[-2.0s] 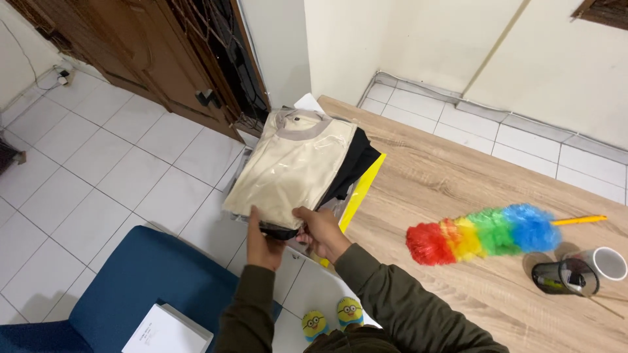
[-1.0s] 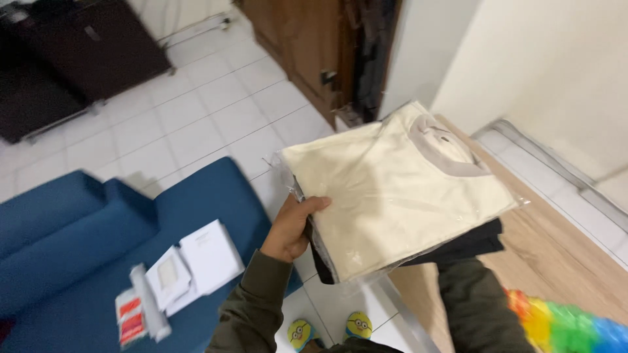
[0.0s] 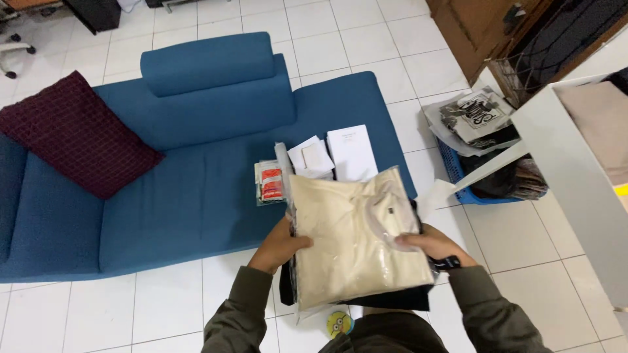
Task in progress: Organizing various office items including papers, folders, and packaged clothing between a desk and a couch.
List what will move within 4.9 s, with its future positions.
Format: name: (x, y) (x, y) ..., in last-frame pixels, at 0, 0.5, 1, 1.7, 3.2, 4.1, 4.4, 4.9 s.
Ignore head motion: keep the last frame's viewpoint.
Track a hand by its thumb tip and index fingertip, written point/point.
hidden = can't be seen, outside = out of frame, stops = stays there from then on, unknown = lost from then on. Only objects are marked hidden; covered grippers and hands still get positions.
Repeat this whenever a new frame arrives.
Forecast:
plastic-wrapped cream T-shirt stacked with black clothes: (355, 238) (260, 189) (223, 172) (231, 162) stops
left hand: (310, 242)/(307, 213) (244, 215)/(237, 201) (227, 202)/(222, 202) (237, 210)/(239, 217) (516, 237)/(523, 238) (590, 118)/(585, 118) outside outside
right hand: (399, 238)/(398, 228) (289, 165)/(298, 160) (223, 142)/(220, 139) (265, 151)/(267, 137) (595, 321)/(587, 309) outside/(625, 189) outside/(613, 181) outside

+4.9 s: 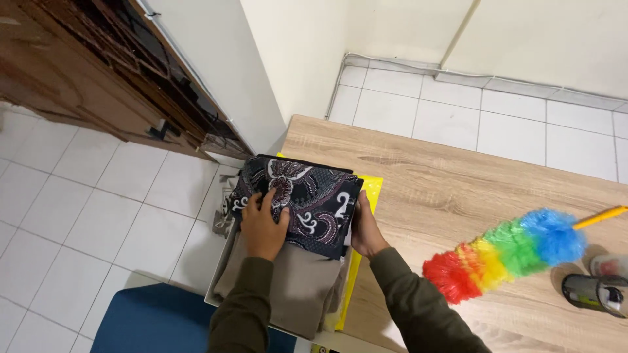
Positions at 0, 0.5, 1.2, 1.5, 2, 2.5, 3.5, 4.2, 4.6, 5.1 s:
folded dark batik-patterned clothes stack: (296, 201) (301, 174) (329, 197) (384, 221) outside outside outside outside outside outside
left hand: (286, 210)/(273, 188) (333, 254)/(339, 247) (285, 199)/(304, 180) (231, 214)/(264, 190) outside outside outside outside outside outside
right hand: (364, 190)/(335, 194) (343, 176)/(336, 182) (384, 209)/(379, 200) (472, 225)/(454, 229) outside outside outside outside outside outside

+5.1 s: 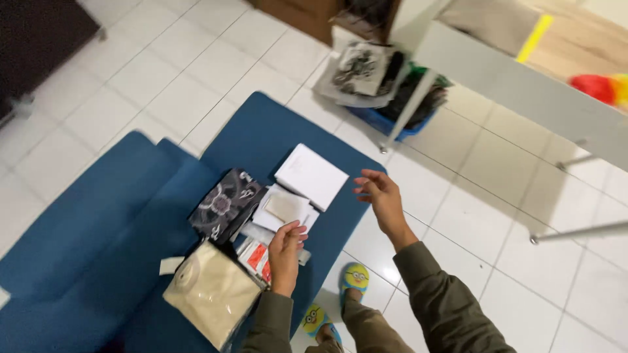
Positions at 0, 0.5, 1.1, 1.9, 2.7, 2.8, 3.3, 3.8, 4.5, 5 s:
folded taupe garment: (483, 20) (483, 20) (483, 20) (487, 39) (490, 24) (493, 26) (540, 45) (397, 121) (255, 147) (261, 158)
left hand: (295, 230)/(299, 223) (443, 201)/(446, 196) (510, 118)/(510, 115) (500, 33)/(500, 10) (511, 63)/(512, 62) (506, 54)/(512, 53) (467, 36)/(477, 49) (376, 126)/(353, 131) (242, 158)/(230, 156) (260, 171)/(242, 163)
right hand: (367, 180)/(362, 171) (562, 186)/(546, 179) (620, 91)/(602, 94) (520, 43)/(508, 65) (527, 11)/(516, 21) (543, 1)/(531, 10) (593, 15)/(574, 25) (429, 85)/(418, 88) (272, 127)/(266, 113) (278, 136)/(276, 122)

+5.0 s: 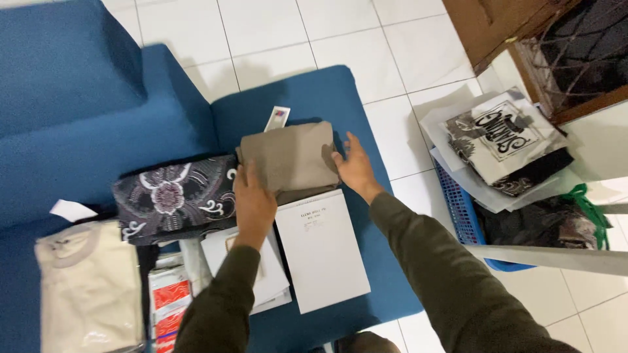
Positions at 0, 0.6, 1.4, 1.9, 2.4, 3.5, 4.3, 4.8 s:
folded taupe garment: (289, 160) (289, 147) stops
left hand: (264, 188)/(248, 159) outside outside outside outside outside outside outside
right hand: (332, 155)/(348, 132) outside outside outside outside outside outside unknown

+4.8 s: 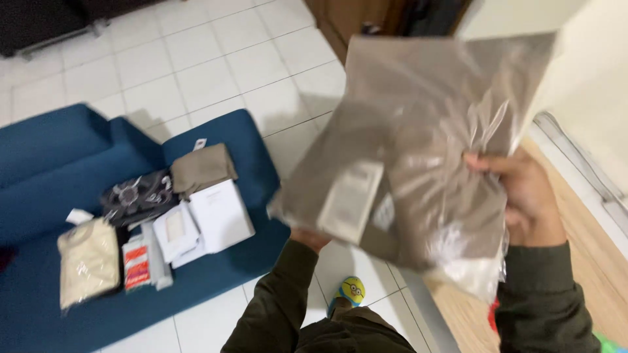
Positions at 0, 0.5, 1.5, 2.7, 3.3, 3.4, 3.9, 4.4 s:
plastic-wrapped taupe and pink garments: (417, 157) (254, 250) (214, 191) (202, 191) stops
yellow plastic mailer package: (495, 202) (495, 202) (495, 202) (495, 202) (430, 175) stops
left hand: (290, 186)/(329, 170) (214, 269)/(216, 243) (197, 214)/(195, 212) (264, 220)/(274, 218) (379, 208)/(385, 206) (376, 202)/(382, 201) (379, 163)/(379, 162) (365, 165)/(362, 165)
right hand: (483, 161)/(473, 144) (291, 238)/(293, 230) (240, 184)/(246, 167) (395, 226)/(397, 216) (426, 213)/(421, 218) (428, 208)/(425, 212) (418, 205)/(416, 208) (429, 210)/(429, 212)

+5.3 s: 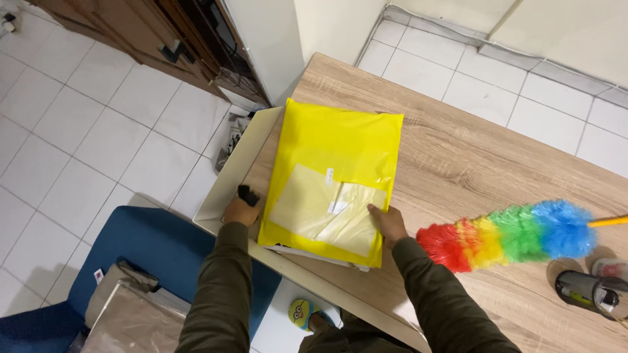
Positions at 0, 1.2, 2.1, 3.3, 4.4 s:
yellow plastic mailer package: (332, 181) (368, 197) outside (92, 330) outside
small black folding tripod: (248, 197) (266, 218) outside outside outside
left hand: (261, 203)/(250, 190) (282, 219)/(277, 215) outside outside outside
right hand: (370, 206)/(369, 209) (434, 204)/(431, 196) outside (131, 283)/(142, 262) outside

